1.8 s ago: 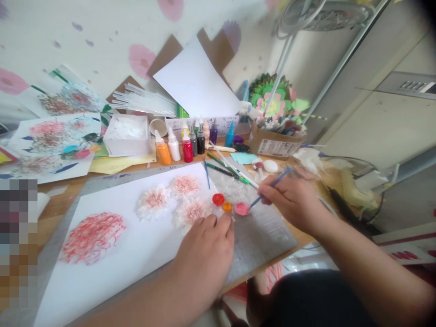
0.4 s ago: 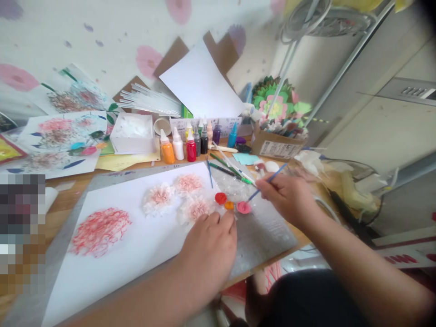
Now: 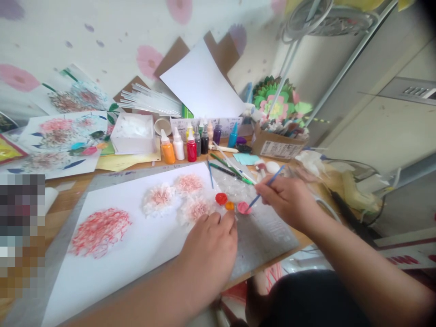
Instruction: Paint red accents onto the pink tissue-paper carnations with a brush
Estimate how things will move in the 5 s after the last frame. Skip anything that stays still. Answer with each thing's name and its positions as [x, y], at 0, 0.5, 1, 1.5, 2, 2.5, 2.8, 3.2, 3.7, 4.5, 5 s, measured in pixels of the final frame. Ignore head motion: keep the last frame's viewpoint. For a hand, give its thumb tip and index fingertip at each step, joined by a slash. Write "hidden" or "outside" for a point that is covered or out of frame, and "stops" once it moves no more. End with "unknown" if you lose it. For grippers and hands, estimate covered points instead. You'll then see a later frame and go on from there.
thin blue paintbrush: [264, 190] [269, 185] [267, 187] [269, 188] [271, 186] [271, 188] [274, 187] [271, 186] [265, 185] [267, 184] [263, 186]
right hand: [257, 184]/[263, 199] [265, 179]/[266, 194] [261, 184]/[262, 197] [262, 185]/[263, 198] [263, 184]/[267, 199] [267, 183]/[269, 198] [267, 185]/[269, 202] [263, 182]/[267, 197] [260, 180]/[264, 195] stops

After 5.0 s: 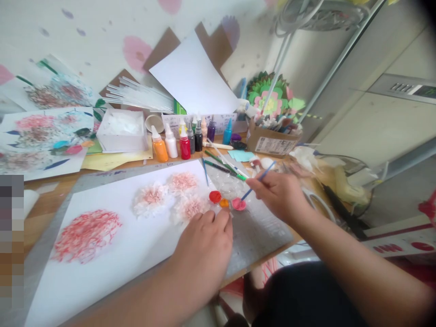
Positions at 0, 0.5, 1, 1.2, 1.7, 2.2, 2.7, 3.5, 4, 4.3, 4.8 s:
thin blue paintbrush: [257, 183] [264, 179] [264, 184] [265, 185] [262, 184] [262, 184] [264, 183] [260, 184] [262, 184] [259, 187] [264, 184]

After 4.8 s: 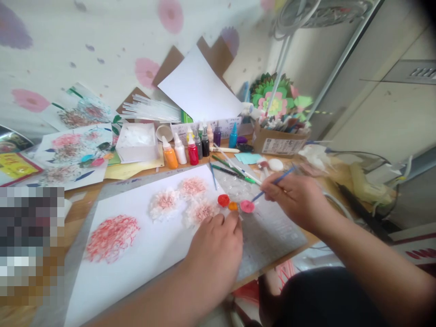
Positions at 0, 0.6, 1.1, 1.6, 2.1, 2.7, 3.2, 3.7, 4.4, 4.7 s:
thin blue paintbrush: [272, 185] [269, 186] [267, 186] [271, 184] [271, 185] [268, 184] [271, 181] [265, 182] [257, 184] [256, 184]
right hand: [261, 186]/[264, 198] [259, 188]/[263, 199] [261, 183]/[264, 195] [261, 183]/[267, 198] [263, 184]/[270, 199] [262, 182]/[269, 199] [261, 180]/[270, 197] [260, 178]/[267, 192] [251, 180]/[258, 192] [250, 181]/[258, 193]

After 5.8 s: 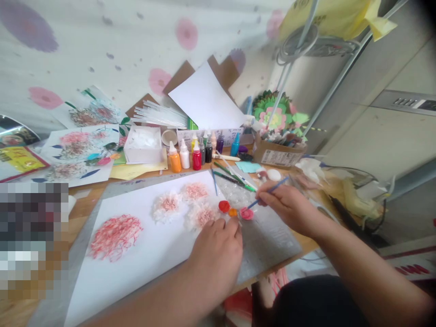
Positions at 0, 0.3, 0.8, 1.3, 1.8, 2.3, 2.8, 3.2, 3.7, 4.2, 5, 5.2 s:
right hand: [260, 193]/[259, 204] [264, 195]/[262, 204] [269, 197]/[268, 208] [267, 196]/[267, 207] [266, 194]/[267, 206] [264, 195]/[264, 206] [265, 194]/[266, 206] [264, 193]/[265, 205] [264, 193]/[265, 206] [264, 192]/[267, 206] [269, 186]/[270, 199] [271, 186]/[271, 199]

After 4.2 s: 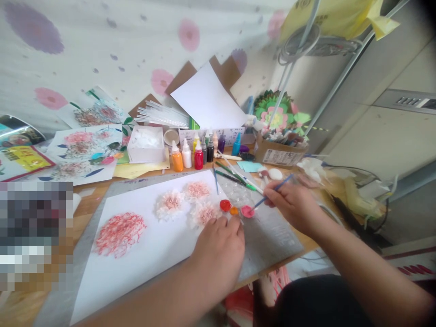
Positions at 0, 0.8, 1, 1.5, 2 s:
thin blue paintbrush: [272, 192] [275, 188] [275, 189] [280, 192] [285, 193]
right hand: [266, 190]/[269, 204] [270, 184]/[271, 197] [272, 184]/[272, 197] [275, 189]/[274, 200] [279, 188]/[279, 200]

